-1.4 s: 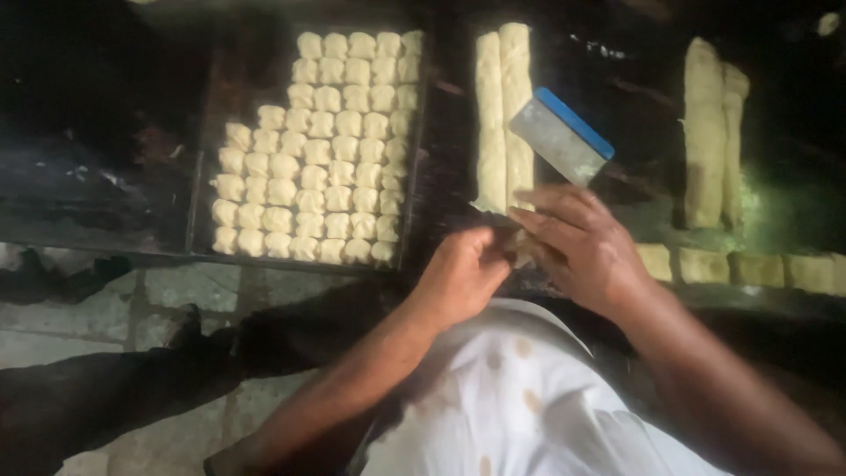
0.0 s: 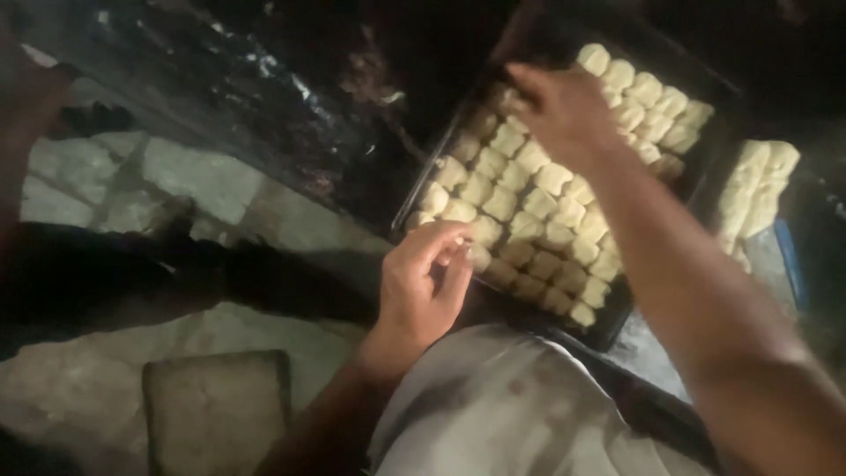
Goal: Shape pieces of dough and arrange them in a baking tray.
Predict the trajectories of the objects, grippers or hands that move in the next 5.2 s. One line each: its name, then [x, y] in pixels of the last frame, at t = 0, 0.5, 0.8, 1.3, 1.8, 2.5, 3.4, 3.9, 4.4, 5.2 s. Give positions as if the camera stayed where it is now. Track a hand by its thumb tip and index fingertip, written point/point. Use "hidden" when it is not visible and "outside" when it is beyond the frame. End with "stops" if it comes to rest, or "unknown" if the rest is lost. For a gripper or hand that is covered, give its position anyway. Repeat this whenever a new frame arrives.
small dough piece: [505, 97] [522, 74] stops
small dough piece: hidden hidden [741, 394] [698, 387] [712, 361] [706, 363] [760, 376] [734, 352] [684, 337] [656, 236]
left hand: [469, 244]/[472, 222] [533, 249]/[538, 230] [626, 284]/[634, 268] [712, 395]/[718, 382] [719, 377]/[726, 364] [729, 402]/[738, 378] [766, 406]/[762, 391] [734, 368]/[749, 350] [701, 348]/[714, 277] [545, 250]/[549, 225]
right hand: [510, 95]/[518, 65] [715, 131]/[716, 124] [830, 353]/[828, 347] [713, 412]/[716, 401] outside [725, 365]/[744, 345] [771, 391]/[763, 359] [726, 401]/[772, 385] [689, 340]/[698, 312] [684, 242]/[676, 216]

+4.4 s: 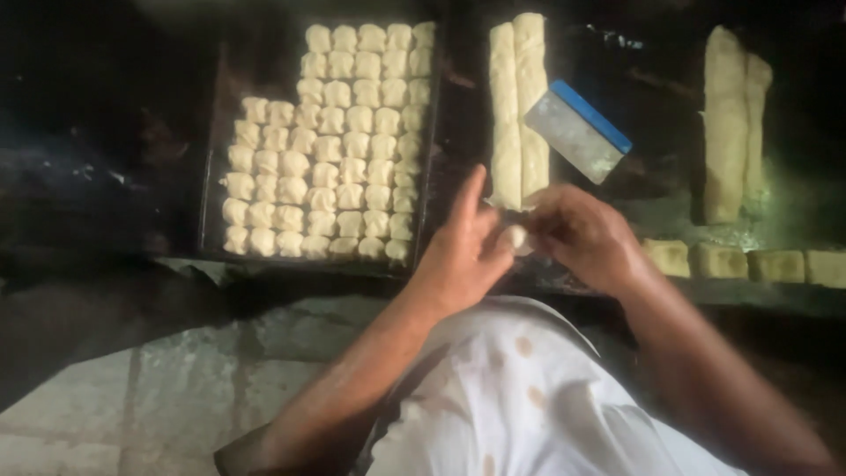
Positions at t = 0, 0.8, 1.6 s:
small dough piece: [516, 239] [433, 170] [321, 105]
left hand: [505, 242]/[483, 179] [319, 228]/[315, 207] [277, 228]/[269, 212]
right hand: [534, 240]/[525, 212] [443, 164]/[439, 147] [325, 91]/[326, 83]

